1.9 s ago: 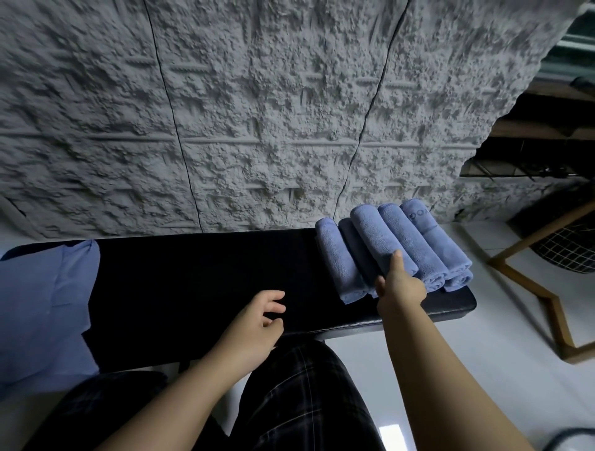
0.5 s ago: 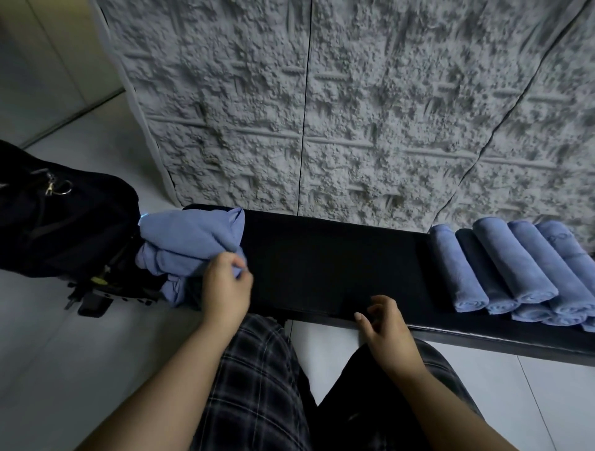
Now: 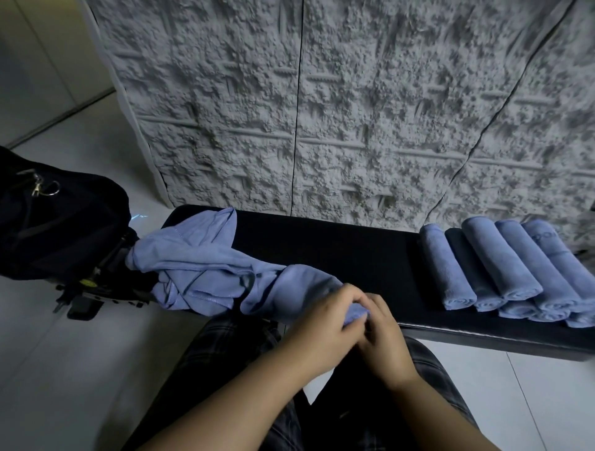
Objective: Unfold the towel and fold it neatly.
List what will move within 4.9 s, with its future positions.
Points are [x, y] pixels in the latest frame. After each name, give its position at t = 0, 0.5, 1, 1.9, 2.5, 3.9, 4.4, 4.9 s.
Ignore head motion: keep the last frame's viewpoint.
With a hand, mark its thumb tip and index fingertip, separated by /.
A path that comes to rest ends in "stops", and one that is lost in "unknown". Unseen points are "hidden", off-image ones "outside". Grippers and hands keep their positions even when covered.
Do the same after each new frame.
blue microfiber towel: [284, 290] [316, 308] [320, 318] [343, 273] [342, 303] [327, 343] [337, 301] [337, 323]
left hand: [365, 310]/[370, 301] [322, 272]/[331, 276] [324, 246]/[335, 254] [354, 288]/[337, 217] [307, 285]/[293, 288] [300, 262]/[311, 258] [244, 264]/[241, 274] [285, 269]/[305, 269]
right hand: [349, 322]/[341, 311] [345, 296]/[347, 313] [361, 275]/[349, 275] [320, 264]/[320, 273] [373, 247]/[372, 253] [352, 276]/[341, 282] [405, 245]/[395, 255] [400, 240]/[398, 264]

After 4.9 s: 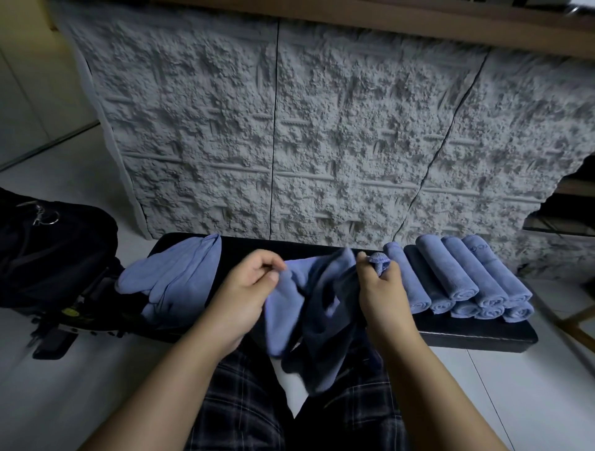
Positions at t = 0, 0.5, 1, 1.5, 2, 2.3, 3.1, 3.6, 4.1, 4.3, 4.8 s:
blue microfiber towel: [314, 312] [311, 332] [305, 329] [299, 330] [300, 332] [311, 313] [344, 257] [370, 240] [367, 254] [363, 251] [362, 263]
left hand: [272, 276]/[288, 272] [305, 276]/[316, 274] [336, 289]/[325, 285] [320, 277]/[320, 274] [324, 274]/[303, 267] [314, 237]/[321, 232] [208, 177]/[219, 176] [175, 94]/[197, 110] [165, 58]/[176, 59] outside/[192, 11] [155, 80]/[111, 75]
right hand: [360, 248]/[360, 267] [335, 252]/[333, 272] [331, 259]/[319, 285] [319, 278]/[294, 273] [311, 276]/[289, 268] [355, 221]/[332, 232] [524, 135]/[492, 155] [583, 107]/[532, 130] [587, 118]/[546, 140] [581, 124]/[546, 131] [588, 108]/[549, 134]

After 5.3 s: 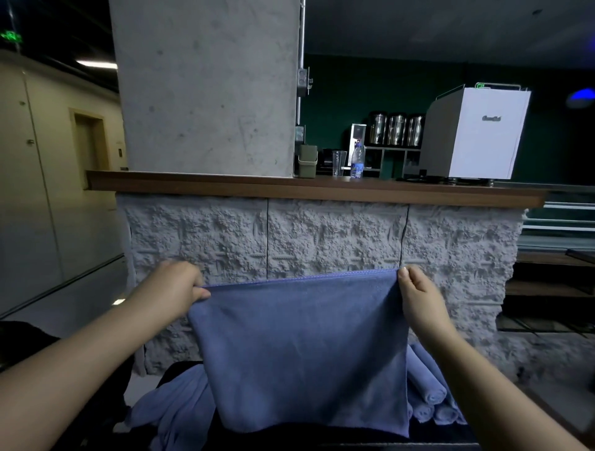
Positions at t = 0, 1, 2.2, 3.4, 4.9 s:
blue microfiber towel: [307, 352] [318, 412] [317, 399] [315, 385] [295, 349]
left hand: [209, 288]/[193, 288] [308, 334]/[309, 315] [295, 348]/[292, 336] [281, 356]/[290, 352] [274, 313]/[274, 314]
right hand: [399, 267]/[402, 288] [315, 299]/[304, 308] [323, 305]/[321, 327] [345, 341]/[346, 349] [330, 322]/[329, 333]

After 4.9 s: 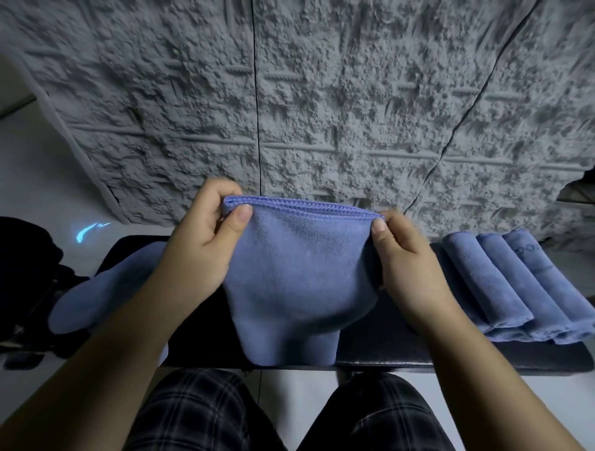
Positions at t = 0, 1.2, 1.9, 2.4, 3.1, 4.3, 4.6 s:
blue microfiber towel: [296, 277] [299, 305] [300, 305] [299, 309] [298, 305] stops
left hand: [248, 204]/[250, 206] [279, 252]/[269, 222] [256, 368]/[283, 341] [231, 392]/[255, 376] [242, 390]/[256, 374] [244, 353]/[252, 352] [246, 358]/[260, 351]
right hand: [374, 218]/[368, 240] [334, 246]/[347, 226] [335, 347]/[338, 325] [349, 344]/[345, 349] [298, 413]/[296, 372] [340, 356]/[345, 352] [340, 361]/[327, 358]

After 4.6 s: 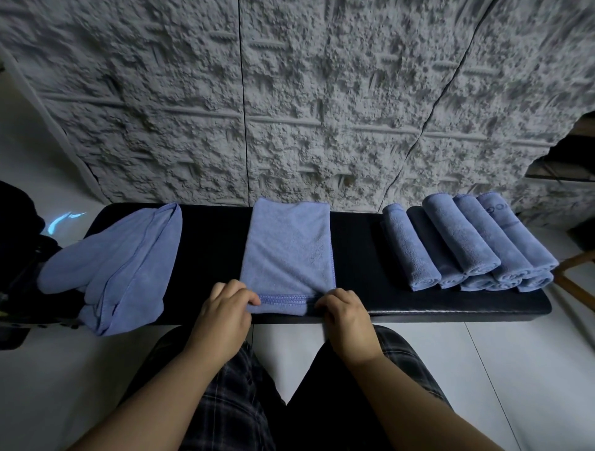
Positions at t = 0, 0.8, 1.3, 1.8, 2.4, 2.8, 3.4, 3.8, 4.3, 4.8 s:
blue microfiber towel: [289, 259] [288, 255] [292, 258] [292, 258] [290, 257] [289, 268] [289, 266] [288, 264] [289, 267] [289, 276]
left hand: [240, 312]/[254, 304] [244, 295]/[253, 289] [244, 303]/[248, 298] [268, 320]/[270, 299] [254, 291]/[259, 280] [250, 291]/[253, 293] [254, 302]/[259, 298] [252, 303]/[260, 286] [251, 291]/[253, 280] [247, 288]/[249, 284]
right hand: [329, 309]/[317, 309] [329, 302]/[324, 300] [335, 292]/[338, 297] [326, 308]/[322, 295] [329, 307]/[327, 292] [330, 288]/[330, 291] [333, 307]/[321, 293] [333, 300]/[323, 280] [332, 296]/[326, 282] [333, 294]/[330, 287]

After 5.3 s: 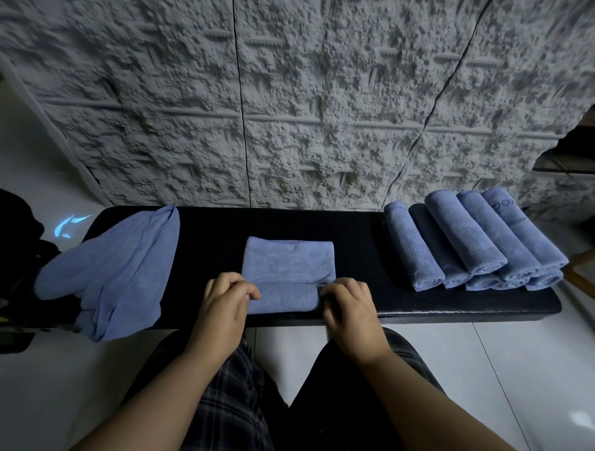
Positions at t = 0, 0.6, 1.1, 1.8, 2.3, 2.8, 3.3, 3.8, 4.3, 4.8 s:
blue microfiber towel: [288, 277] [289, 273] [291, 286] [292, 285] [290, 278] [295, 277] [295, 277] [298, 278] [299, 278] [315, 262]
left hand: [242, 297]/[257, 297] [248, 298]/[257, 272] [249, 289]/[257, 276] [255, 301]/[265, 282] [266, 312]/[273, 269] [272, 302]/[275, 277] [296, 284]/[294, 243] [292, 267]/[298, 245] [287, 287]/[284, 269] [306, 281]/[300, 268]
right hand: [327, 302]/[321, 293] [324, 295]/[321, 276] [329, 291]/[329, 285] [328, 300]/[326, 282] [329, 283]/[323, 269] [324, 284]/[314, 270] [312, 281]/[310, 260] [304, 279]/[311, 257] [319, 287]/[319, 271] [313, 284]/[324, 269]

